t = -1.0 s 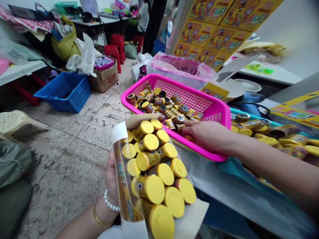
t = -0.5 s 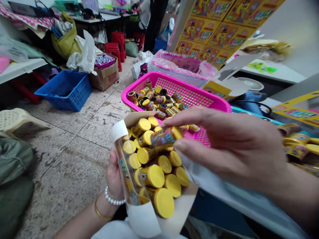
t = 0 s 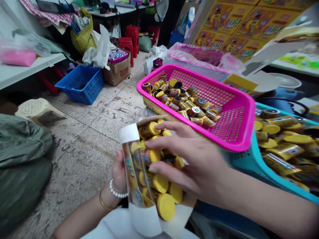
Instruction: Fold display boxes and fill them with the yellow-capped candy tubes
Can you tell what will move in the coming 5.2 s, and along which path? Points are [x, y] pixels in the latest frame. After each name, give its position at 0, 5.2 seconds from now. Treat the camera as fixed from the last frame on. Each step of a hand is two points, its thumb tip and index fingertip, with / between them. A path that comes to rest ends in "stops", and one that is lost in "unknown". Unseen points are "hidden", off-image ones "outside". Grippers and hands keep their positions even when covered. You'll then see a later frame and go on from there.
right hand: [154, 162]/[148, 149] [190, 118]/[188, 114]

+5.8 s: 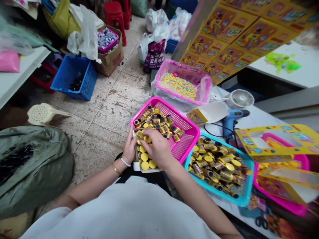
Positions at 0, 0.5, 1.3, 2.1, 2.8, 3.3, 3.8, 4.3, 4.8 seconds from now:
yellow display box: [146, 154] [145, 151] [154, 150] [151, 157] [151, 157] [151, 157] [153, 154] [153, 151] [155, 150]
left hand: [136, 135]/[135, 124] [126, 136]/[134, 136] [144, 145]/[134, 125] [136, 141]/[138, 131] [138, 149]/[134, 144] [134, 166]/[143, 151] [140, 146]/[137, 138] [147, 152]/[147, 134] [147, 155]/[147, 138]
right hand: [141, 139]/[139, 133] [165, 142]/[163, 135] [153, 136]/[148, 130] unknown

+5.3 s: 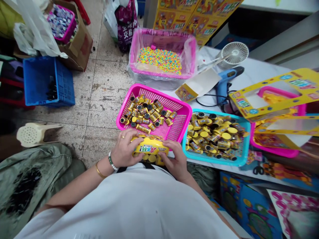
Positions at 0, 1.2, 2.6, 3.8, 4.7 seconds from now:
yellow display box: [149, 149] [150, 152] [147, 151] [146, 148] [143, 157]
left hand: [142, 153]/[143, 141] [146, 146]/[151, 137] [150, 143]/[156, 137] [149, 142]/[155, 136] [129, 155]/[130, 146]
right hand: [160, 152]/[163, 146] [159, 153]/[161, 147] [158, 143]/[154, 136] [159, 149]/[162, 138] [160, 160]/[161, 149]

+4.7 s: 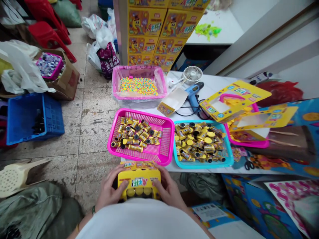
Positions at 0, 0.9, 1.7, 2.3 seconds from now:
yellow display box: [139, 181] [143, 163] [146, 161] [146, 161]
left hand: [124, 182]/[124, 172] [133, 156]/[131, 152] [139, 155]/[136, 148] [143, 160]/[137, 152]
right hand: [155, 181]/[154, 168] [155, 164]/[158, 159] [153, 160]/[156, 153] [152, 162]/[155, 157]

